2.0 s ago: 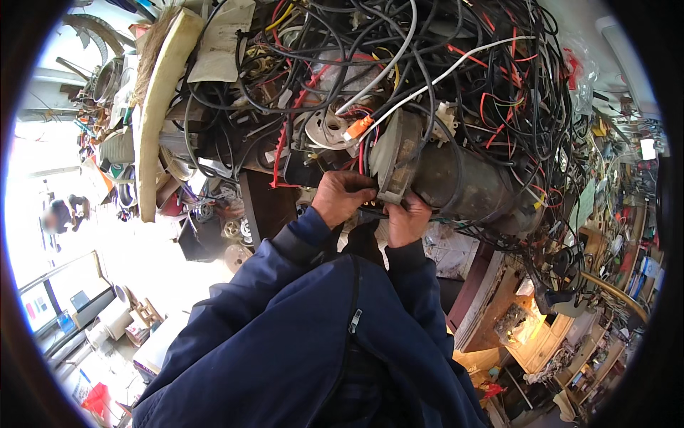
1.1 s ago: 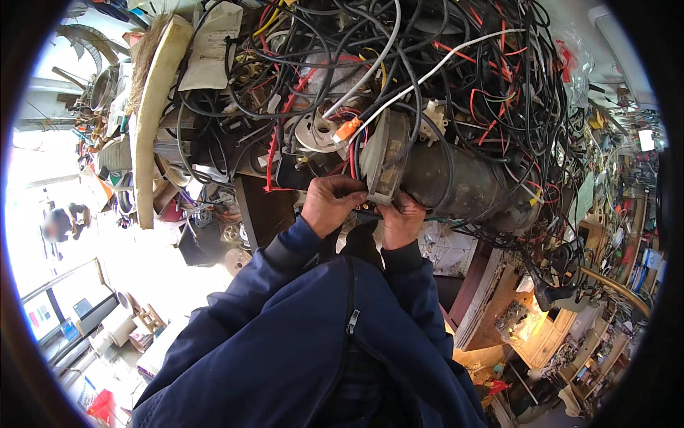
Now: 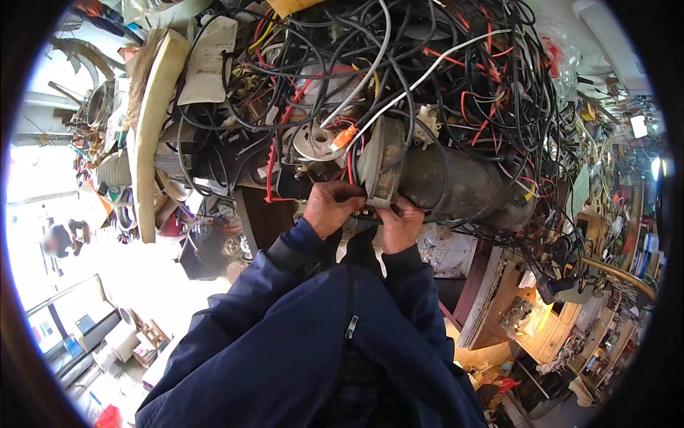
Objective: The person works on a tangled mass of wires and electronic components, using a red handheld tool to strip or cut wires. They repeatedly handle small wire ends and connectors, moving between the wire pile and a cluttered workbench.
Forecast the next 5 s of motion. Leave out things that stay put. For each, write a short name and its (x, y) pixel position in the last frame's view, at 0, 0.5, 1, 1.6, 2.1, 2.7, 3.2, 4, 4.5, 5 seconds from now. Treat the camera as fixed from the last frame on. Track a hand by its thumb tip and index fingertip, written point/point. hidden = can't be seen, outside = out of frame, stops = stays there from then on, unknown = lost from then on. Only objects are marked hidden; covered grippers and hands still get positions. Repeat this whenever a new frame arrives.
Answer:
small dark carbon brush: hidden hidden (414, 257) (438, 366) (449, 399) (497, 396) (534, 369) (559, 317) (565, 297) (563, 275)
left hand: (362, 202)/(362, 197) (363, 199)/(362, 192) (373, 245)/(376, 235) (434, 365)/(432, 359) (451, 395)/(450, 393) (501, 395)/(499, 394) (537, 368)/(535, 368) (556, 323)/(554, 322) (554, 315)/(553, 313) (549, 277)/(540, 281)
right hand: (379, 204)/(378, 196) (380, 199)/(377, 198) (420, 259)/(420, 251) (437, 373)/(442, 368) (447, 401)/(451, 399) (494, 395)/(496, 394) (533, 369)/(534, 366) (560, 316)/(560, 313) (566, 295)/(565, 292) (564, 275)/(562, 273)

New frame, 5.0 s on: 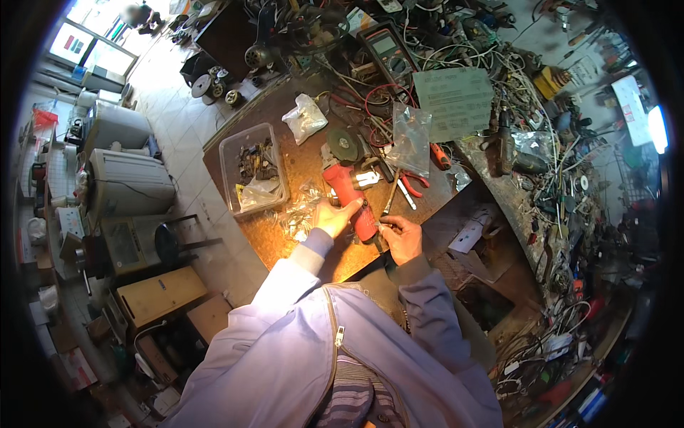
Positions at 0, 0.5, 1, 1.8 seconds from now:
small dark carbon brush: (379, 224) (367, 205) (360, 205) hidden
right hand: (381, 227)/(380, 221) (374, 208)/(373, 202) (366, 209)/(363, 203) (359, 207)/(355, 202)

